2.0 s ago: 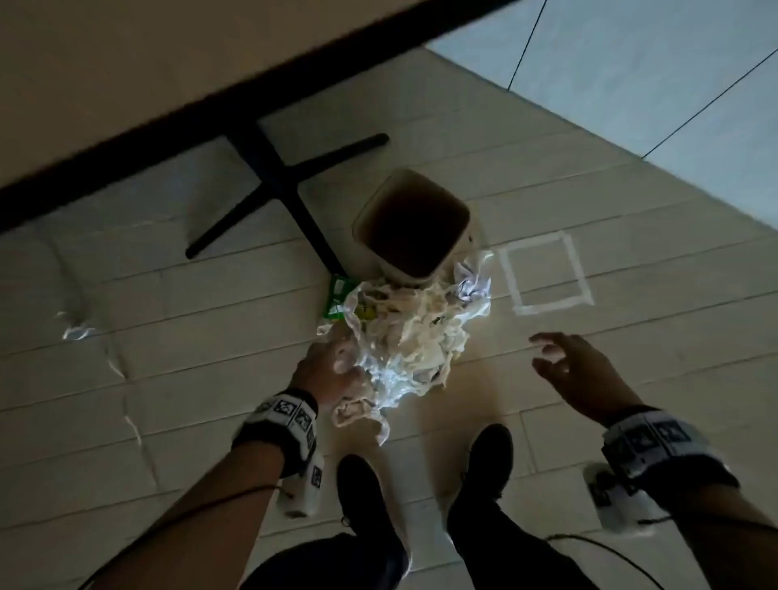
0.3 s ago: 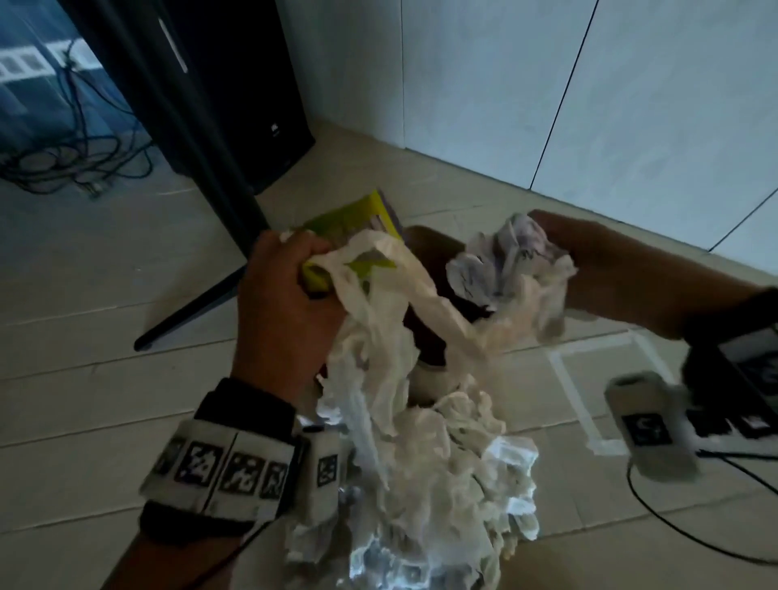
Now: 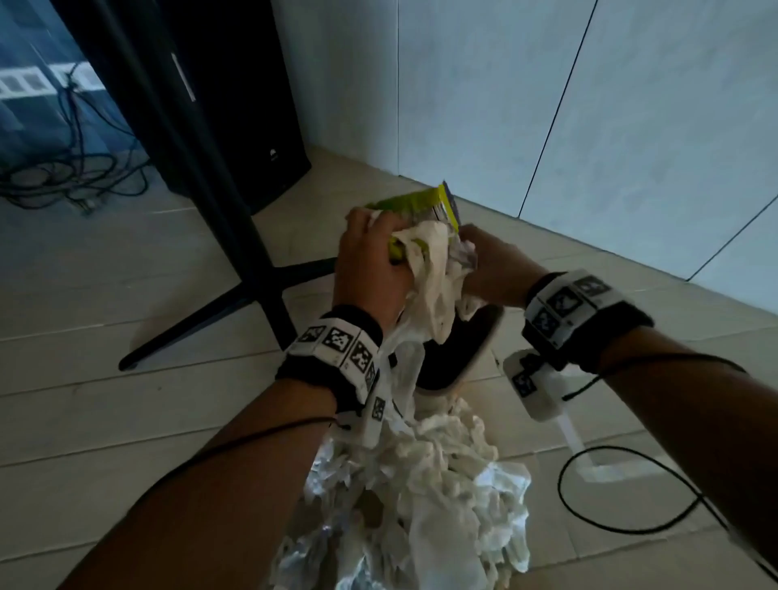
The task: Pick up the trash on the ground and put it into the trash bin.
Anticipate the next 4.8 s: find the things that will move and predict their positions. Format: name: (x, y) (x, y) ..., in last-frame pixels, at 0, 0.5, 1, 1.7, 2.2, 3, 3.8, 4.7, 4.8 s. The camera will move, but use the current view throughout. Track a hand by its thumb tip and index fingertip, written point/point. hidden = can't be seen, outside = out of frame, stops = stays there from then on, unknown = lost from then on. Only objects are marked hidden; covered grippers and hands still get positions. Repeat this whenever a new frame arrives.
green and yellow snack wrapper: (416, 209) (415, 295) (415, 359) (415, 359) (415, 359) hidden hidden hidden hidden
long white tissue strip: (425, 280) (414, 359) (369, 357) (369, 357) (364, 342) hidden hidden hidden hidden
large bunch of crumpled tissues: (438, 468) (438, 468) (438, 468) (428, 463) (431, 440) (435, 310) (417, 338) stops
small bunch of twisted tissues: hidden hidden hidden hidden hidden (412, 473) (416, 475) (449, 501) (448, 504)
left hand: (410, 256)/(406, 236) (439, 346)/(444, 290) (367, 424)/(355, 404) (425, 473)/(403, 421) (439, 472)/(418, 416) (433, 327)/(425, 305) (394, 465)/(390, 434) (437, 536)/(452, 485) (445, 519)/(451, 487)
right hand: (454, 286)/(449, 248) (446, 299)/(439, 265) (510, 376)/(509, 364) (447, 447)/(435, 437) (441, 414)/(419, 426) (444, 311)/(443, 297) (503, 436)/(506, 423) (453, 520)/(442, 502) (456, 522)/(441, 496)

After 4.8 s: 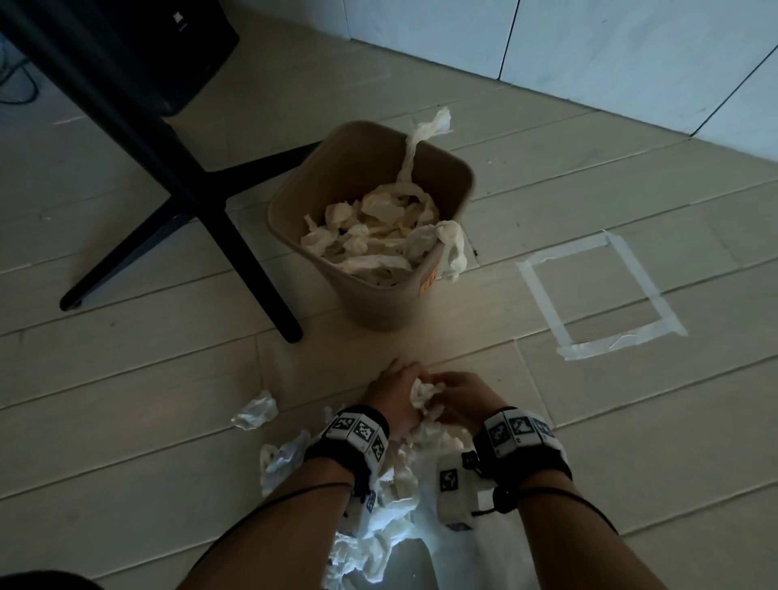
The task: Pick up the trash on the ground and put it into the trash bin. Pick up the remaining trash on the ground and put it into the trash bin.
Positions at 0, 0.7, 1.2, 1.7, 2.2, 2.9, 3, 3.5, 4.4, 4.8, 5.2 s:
small bunch of twisted tissues: (425, 399) (431, 103) (378, 216) (380, 229) stops
white paper sheet with tissues: (480, 545) (480, 545) (480, 545) (480, 545) (480, 545) (480, 545) (480, 545) (480, 545) (480, 545) (451, 507) (443, 452)
left hand: (422, 413)/(427, 383) (451, 121)/(431, 52) (382, 230)/(375, 170) (382, 235)/(387, 224) (290, 389)/(274, 370) (319, 422)/(292, 400) (321, 421)/(293, 399) (331, 417)/(293, 395) (424, 372)/(420, 345) (459, 407)/(434, 361) (431, 493)/(455, 408)
right hand: (432, 415)/(419, 393) (428, 107)/(423, 52) (370, 197)/(370, 197) (450, 245)/(471, 217) (445, 225)/(457, 213) (418, 149)/(407, 103) (416, 146)/(415, 127) (427, 213)/(425, 221) (500, 377)/(515, 366) (460, 448)/(497, 450) (431, 438)/(437, 421)

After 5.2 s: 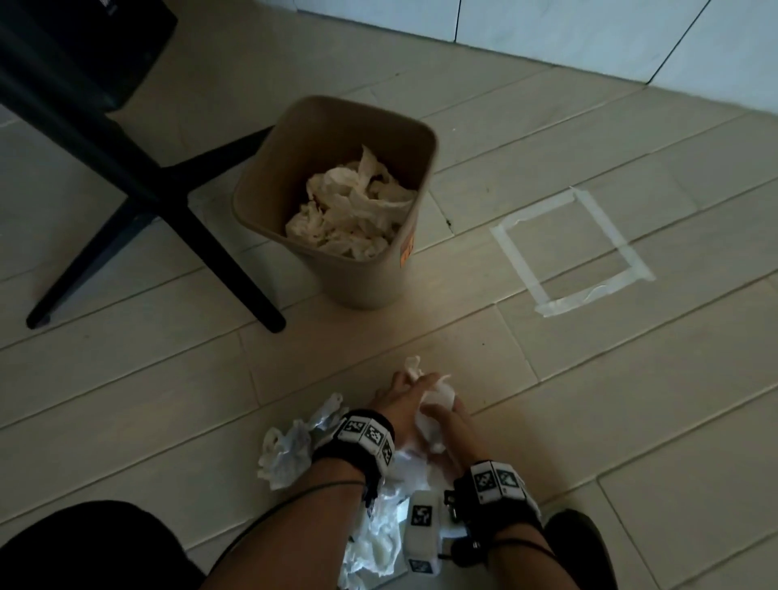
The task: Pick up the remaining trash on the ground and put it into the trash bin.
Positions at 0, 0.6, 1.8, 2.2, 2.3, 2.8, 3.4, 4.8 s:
white paper sheet with tissues: (432, 416) (423, 265) (360, 190) (361, 215) stops
bunch of crumpled white paper scraps: (374, 535) (374, 535) (374, 535) (374, 535) (374, 535) (357, 463) (370, 499) (392, 465)
shredded tissue wad: hidden hidden (399, 340) (399, 340) (399, 340) (380, 371) (399, 445) hidden
left hand: (428, 458)/(443, 375) (453, 292)/(455, 215) (380, 224)/(367, 171) (274, 211)/(245, 159) (271, 297)/(253, 274) (355, 408)/(306, 384) (312, 413)/(307, 405) (394, 467)/(382, 415)
right hand: (422, 407)/(427, 390) (439, 259)/(453, 227) (376, 180)/(361, 154) (434, 250)/(431, 234) (415, 294)/(411, 278) (364, 402)/(373, 353) (409, 451)/(399, 440) (393, 447)/(381, 440)

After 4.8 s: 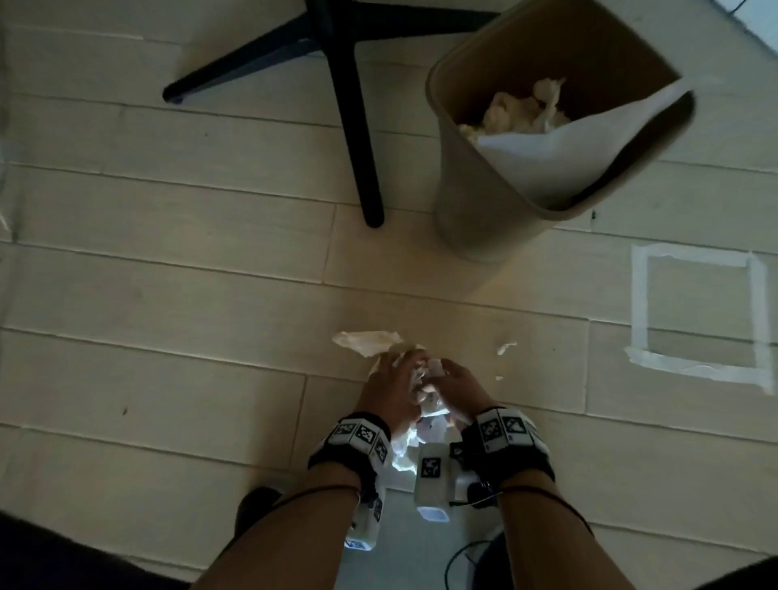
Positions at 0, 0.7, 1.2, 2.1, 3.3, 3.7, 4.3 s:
bunch of crumpled white paper scraps: (423, 401) hidden (583, 137) (620, 71) stops
flat white tissue scrap: (367, 342) (367, 342) (367, 342) (367, 342) (740, 121) (605, 160) hidden
tiny white paper shred: (506, 348) (506, 348) (506, 348) (506, 348) (506, 352) (485, 348) (483, 349)
left hand: (415, 403)/(427, 355) (707, 100)/outside (556, 157)/(564, 92) (461, 160)/(458, 64) (619, 154)/(632, 133) (575, 160)/(570, 141) (576, 161)/(593, 147)
right hand: (423, 387)/(415, 375) outside (586, 89)/(560, 88) (766, 104)/outside (499, 357)/(500, 350) (498, 352)/(494, 351) (481, 353)/(483, 338)

